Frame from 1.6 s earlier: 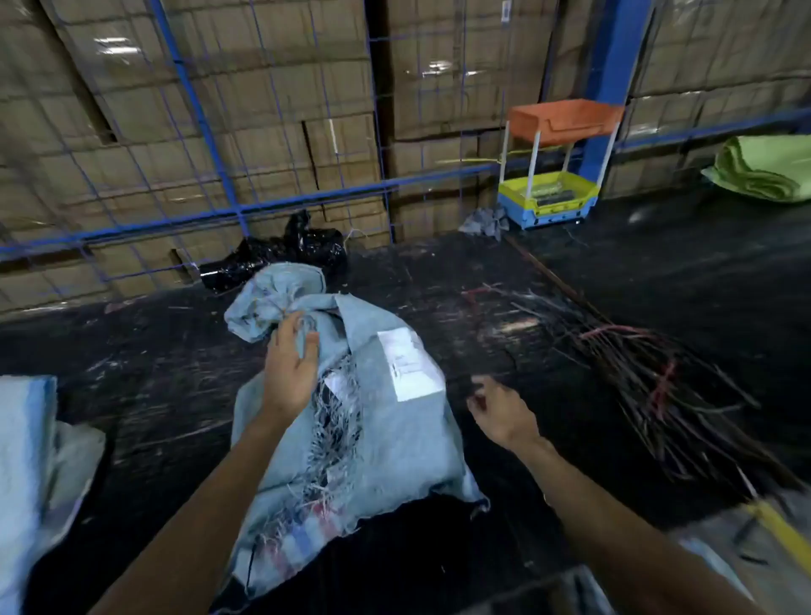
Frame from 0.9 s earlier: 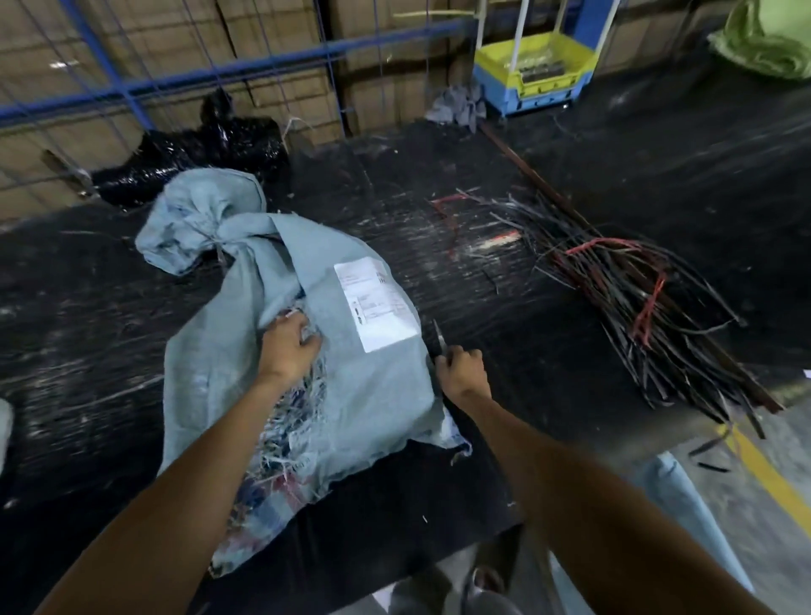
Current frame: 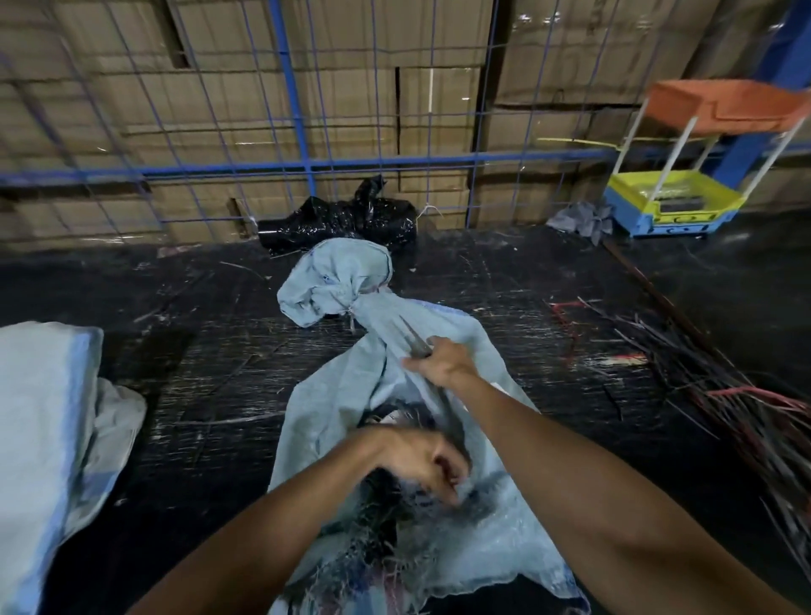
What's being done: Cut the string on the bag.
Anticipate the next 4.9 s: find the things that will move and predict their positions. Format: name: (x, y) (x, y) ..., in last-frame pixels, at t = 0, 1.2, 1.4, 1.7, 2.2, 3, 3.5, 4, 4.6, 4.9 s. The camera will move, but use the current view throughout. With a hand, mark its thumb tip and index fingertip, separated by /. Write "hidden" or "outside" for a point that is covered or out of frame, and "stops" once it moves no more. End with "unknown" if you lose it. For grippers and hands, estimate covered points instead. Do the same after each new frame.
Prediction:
torn grey-blue woven sack: (399, 444) (416, 415) (414, 412) (412, 403) (407, 405) (405, 406) (397, 400) (398, 406) (390, 421) (391, 419)
scissors with black and green handles: (421, 342) (419, 264) (407, 264) (401, 291) (395, 289) (387, 281) (387, 270) (393, 281) (393, 314) (394, 311)
left hand: (461, 503)/(452, 494) (403, 323)/(393, 291) (392, 309)/(367, 276) (361, 283)/(381, 269) (361, 271)/(366, 269) (385, 301)/(362, 256) (369, 281)/(373, 277) (372, 281)/(358, 259) (379, 291)/(337, 266) (379, 290)/(339, 264)
right hand: (402, 361)/(424, 354) (405, 273)/(399, 269) (401, 247)/(402, 252) (398, 278)/(397, 273) (400, 294)/(403, 281) (378, 294)/(372, 278) (380, 300)/(380, 279) (380, 298)/(380, 280) (389, 333)/(382, 336) (391, 327)/(382, 332)

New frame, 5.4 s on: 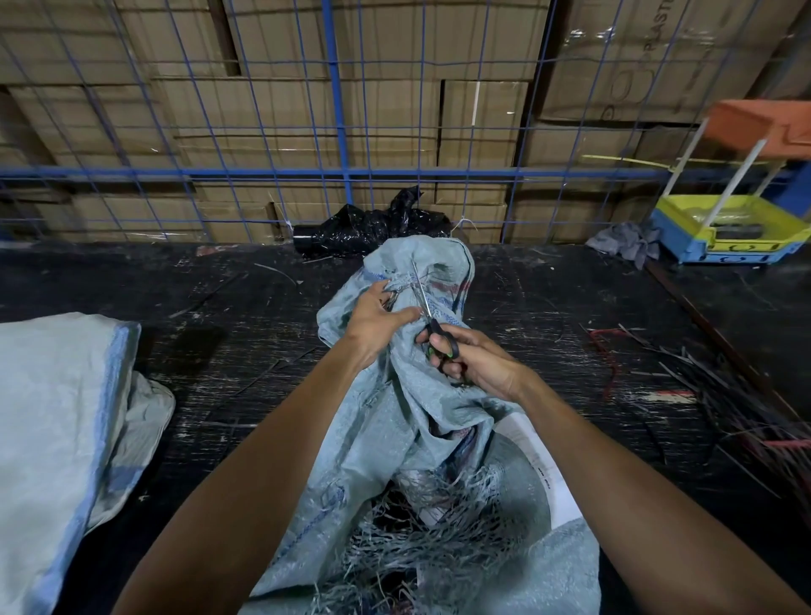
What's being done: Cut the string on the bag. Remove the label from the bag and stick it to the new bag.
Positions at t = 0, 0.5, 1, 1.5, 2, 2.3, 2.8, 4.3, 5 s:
torn grey-blue woven sack: (418, 444) (423, 448) (418, 446) (450, 476) (490, 515) (491, 524) (421, 479) (447, 445) (449, 459)
scissors with black and green handles: (430, 320) (432, 318) (457, 326) (631, 484) outside hidden hidden hidden hidden
left hand: (420, 310)/(391, 281) (429, 314)/(407, 292) (411, 317)/(380, 301) (483, 358)/(458, 318) (545, 415)/(517, 358) (497, 415)/(503, 364) (377, 340)/(379, 338) (425, 295)/(435, 292) (457, 370)/(463, 371)
right hand: (430, 335)/(417, 339) (432, 336)/(422, 336) (442, 331)/(442, 334) (614, 500)/(643, 502) (700, 592)/(690, 576) (534, 395)/(522, 391) (477, 319)/(469, 307) (476, 349)/(479, 306) (509, 320)/(515, 297)

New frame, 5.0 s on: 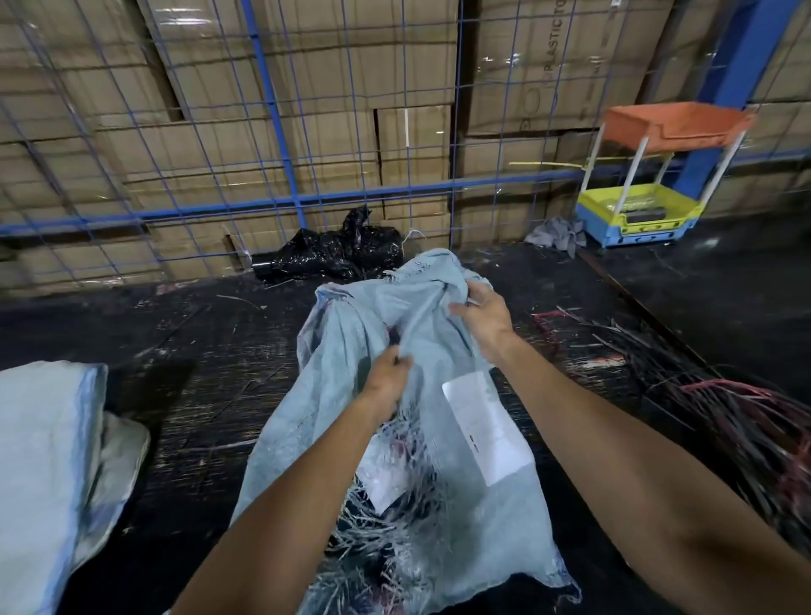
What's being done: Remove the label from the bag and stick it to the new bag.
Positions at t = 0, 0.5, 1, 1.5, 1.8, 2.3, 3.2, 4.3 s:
torn grey-blue woven sack: (412, 437) (411, 442) (410, 443) (411, 443) (411, 445) (409, 442) (403, 440) (394, 437)
left hand: (409, 359)/(415, 360) (432, 344)/(403, 341) (420, 341)/(417, 331) (442, 363)/(407, 352) (436, 347)/(409, 342) (419, 348)/(403, 349) (388, 362)/(369, 368) (453, 413)/(467, 395)
right hand: (448, 310)/(452, 290) (423, 368)/(445, 371) (445, 377)/(446, 377) (464, 380)/(459, 376) (443, 374)/(455, 379) (477, 402)/(473, 400) (511, 405)/(517, 414) (513, 399)/(505, 379)

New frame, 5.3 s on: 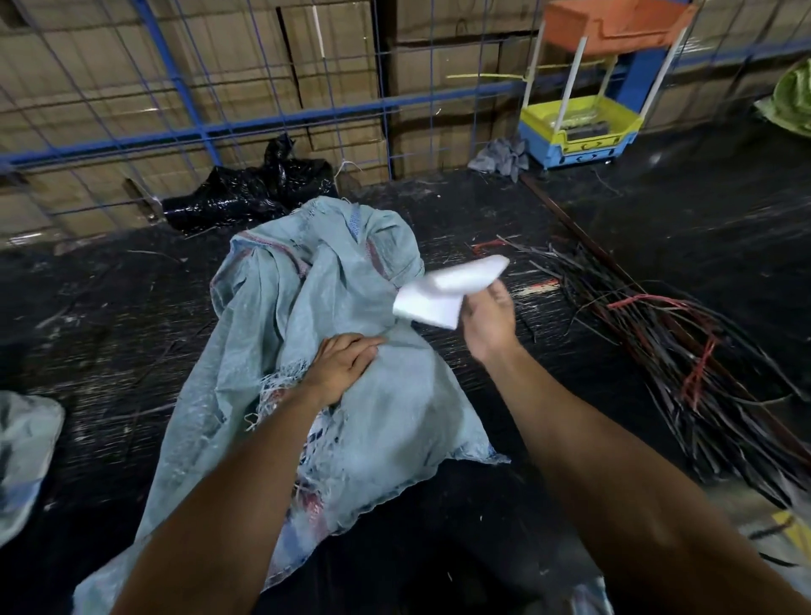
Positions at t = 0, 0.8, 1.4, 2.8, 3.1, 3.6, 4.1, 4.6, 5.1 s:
torn grey-blue woven sack: (329, 380) (374, 350) stops
white paper shipping label: (446, 292) (217, 357) (73, 422) outside outside outside outside outside outside
white woven sack with pink and blue stripes: (23, 457) (23, 457) outside outside outside stops
left hand: (372, 348)/(381, 339) (257, 443)/(245, 425) outside outside outside outside outside outside outside
right hand: (460, 288)/(462, 271) (238, 358)/(240, 349) (97, 417)/(106, 396) outside outside outside outside outside outside

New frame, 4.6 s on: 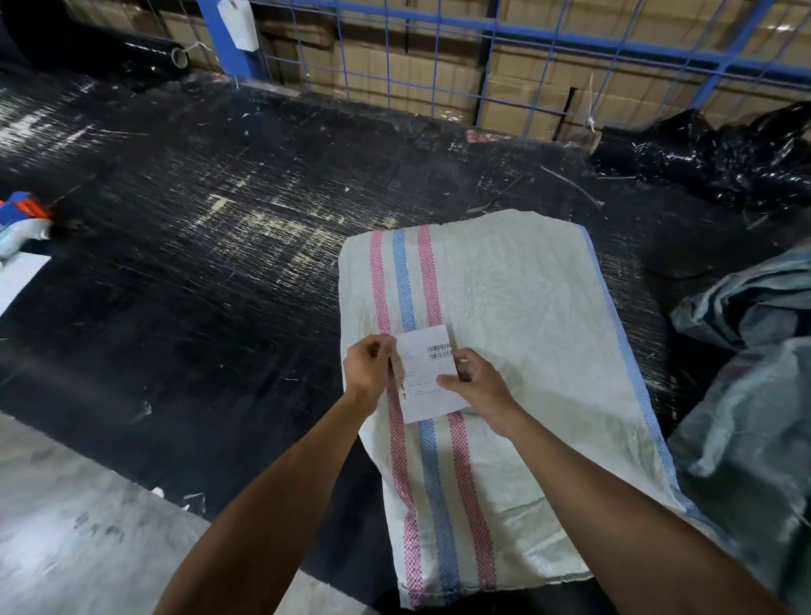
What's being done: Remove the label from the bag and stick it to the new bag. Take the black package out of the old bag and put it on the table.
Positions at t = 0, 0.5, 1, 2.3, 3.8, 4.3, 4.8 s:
torn grey-blue woven sack: (750, 406) (750, 406) (750, 406) (750, 406) (750, 406) (750, 406) (785, 484)
white paper shipping label: (428, 373) (419, 376) (416, 377) (423, 379) (402, 376) (366, 344) (366, 344)
white woven sack with pink and blue stripes: (501, 399) (501, 399) (501, 399) (501, 399) (501, 399) (421, 406) (442, 353)
left hand: (388, 340)/(396, 348) (383, 340)/(388, 346) (383, 341)/(386, 345) (419, 379)/(409, 342) (431, 417)/(423, 355) (474, 424)/(485, 374) (744, 419)/(723, 406)
right hand: (437, 377)/(444, 362) (437, 365)/(440, 361) (434, 370)/(436, 363) (444, 361)/(437, 371) (502, 388)/(494, 378) (555, 412)/(533, 402) outside

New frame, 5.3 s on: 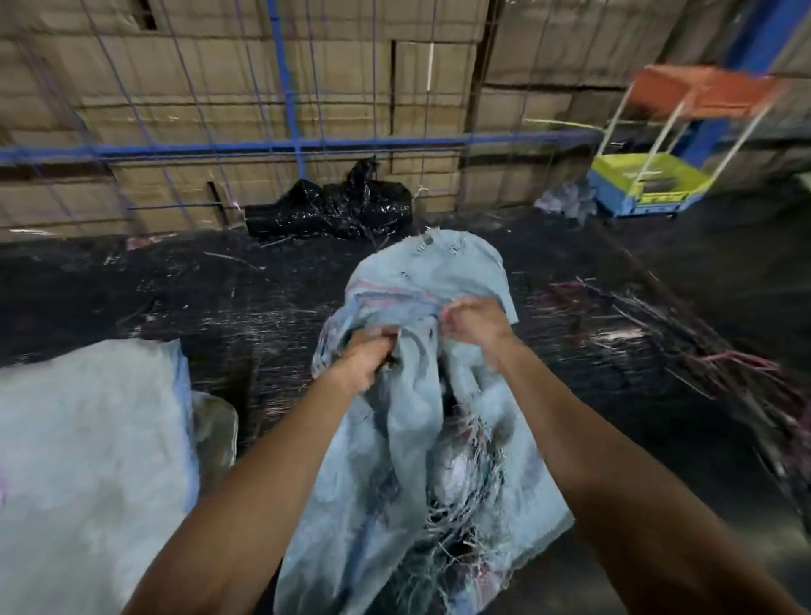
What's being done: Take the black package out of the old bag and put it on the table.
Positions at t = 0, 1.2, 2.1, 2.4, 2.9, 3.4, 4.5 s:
torn grey-blue woven sack: (424, 418) (426, 517) (511, 449) (496, 460) (503, 453) (506, 447) (468, 373)
left hand: (400, 347)/(410, 338) (539, 529)/(524, 524) (606, 388)/(583, 348) (498, 407)/(477, 386) (428, 395)/(387, 401) (434, 321)/(454, 307) (345, 368)/(308, 381)
right hand: (441, 318)/(436, 317) (473, 369)/(523, 342) (567, 300)/(561, 310) (523, 374)/(524, 374) (543, 279)/(514, 293) (536, 380)/(526, 367) (529, 394)/(512, 373)

